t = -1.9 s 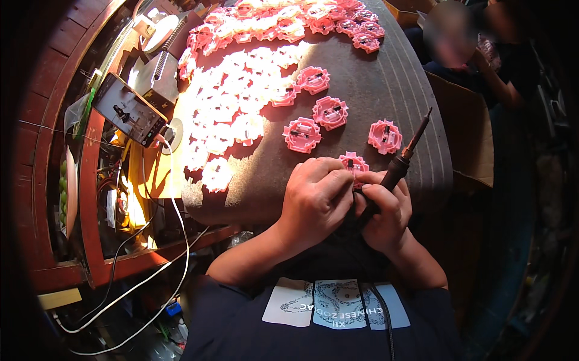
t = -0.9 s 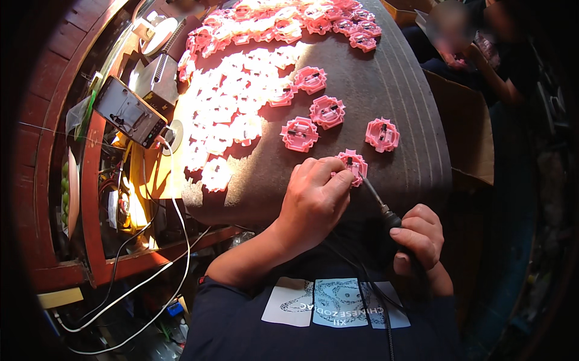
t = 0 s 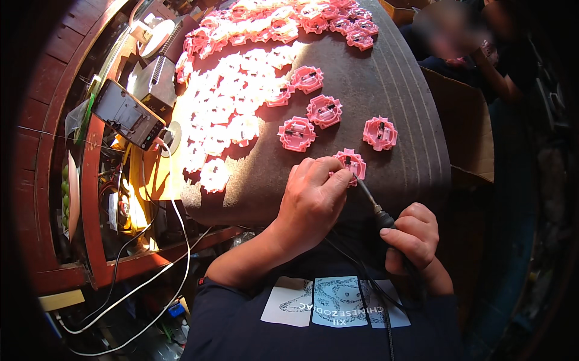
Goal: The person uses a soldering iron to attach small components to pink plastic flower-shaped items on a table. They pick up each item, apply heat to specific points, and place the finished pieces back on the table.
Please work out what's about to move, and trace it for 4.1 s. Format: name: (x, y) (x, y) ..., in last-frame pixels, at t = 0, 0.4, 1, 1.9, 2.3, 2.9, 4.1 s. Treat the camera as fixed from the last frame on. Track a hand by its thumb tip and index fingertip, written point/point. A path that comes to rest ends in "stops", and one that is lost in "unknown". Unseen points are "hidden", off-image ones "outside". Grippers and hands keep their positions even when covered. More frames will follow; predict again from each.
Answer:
black soldering iron: (385, 221) (405, 180) (389, 151) (388, 148) (387, 146) (376, 149) (383, 157)
pink plastic flower-shaped piece: (349, 167) (349, 167) (347, 167) (348, 167) (347, 167) (368, 136) (368, 136)
pink plastic flower-shaped piece: (297, 134) (297, 134) (297, 134) (297, 134) (297, 134) (332, 166) (333, 165)
right hand: (382, 245)/(383, 230) (384, 206)/(394, 189) (349, 187)/(365, 167) unknown

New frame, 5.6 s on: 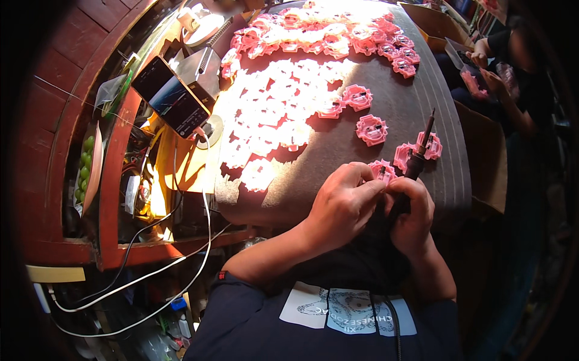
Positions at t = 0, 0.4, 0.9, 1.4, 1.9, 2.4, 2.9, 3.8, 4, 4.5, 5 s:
black soldering iron: (414, 167) (429, 174) (411, 188) (417, 206) (406, 225) (411, 222) (429, 156) (402, 147) (402, 146) (432, 134) (407, 158)
pink plastic flower-shaped piece: (381, 174) (381, 175) (379, 173) (377, 173) (377, 173) (377, 173) (377, 173) (378, 172) (378, 172) (405, 152) (408, 149)
pink plastic flower-shaped piece: (371, 130) (371, 130) (371, 130) (371, 130) (371, 130) (371, 130) (371, 130) (371, 130) (371, 130) (370, 130) (364, 157)
left hand: (372, 198)/(383, 182) (373, 191)/(382, 183) (373, 191)/(381, 182) (372, 190)/(378, 182) (370, 191)/(378, 182) (370, 189)/(377, 181) (370, 190)/(377, 181) (371, 188)/(377, 180) (370, 187)/(377, 180) (354, 152)/(374, 127) (348, 183)/(367, 158)
right hand: (387, 194)/(392, 184) (391, 195)/(403, 186) (379, 204)/(387, 198) (406, 245)/(419, 210) (400, 249)/(405, 230) (404, 247)/(412, 226) (401, 184)/(408, 168) (373, 193)/(384, 166) (377, 189)/(383, 164) (407, 166)/(414, 144) (370, 192)/(382, 173)

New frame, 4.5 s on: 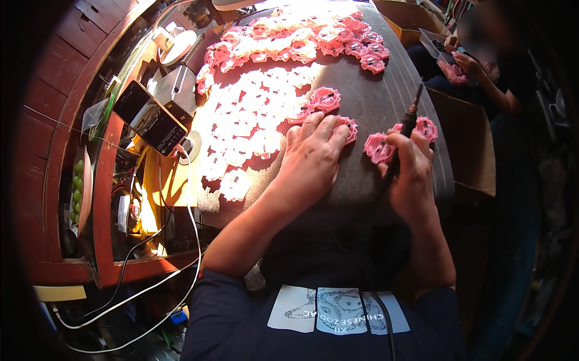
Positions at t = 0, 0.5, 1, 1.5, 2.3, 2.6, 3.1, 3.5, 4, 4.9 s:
black soldering iron: (406, 127) (381, 155) (380, 152) (386, 151) (388, 178) (382, 211) (378, 222) (378, 222) (393, 204) (376, 147)
pink plastic flower-shaped piece: (343, 130) (338, 158) (341, 171) stops
left hand: (329, 154)/(346, 127) (326, 185)/(341, 159) (337, 189)/(344, 168) (342, 190)/(346, 180) stops
right hand: (384, 162)/(388, 139) (348, 192)/(356, 171) (356, 187)/(354, 171) (355, 186)/(361, 172) (365, 235)/(383, 187) (376, 253)/(376, 223) (375, 259)/(372, 236) (375, 257)/(372, 237) (384, 220)/(381, 210) (347, 191)/(351, 163)

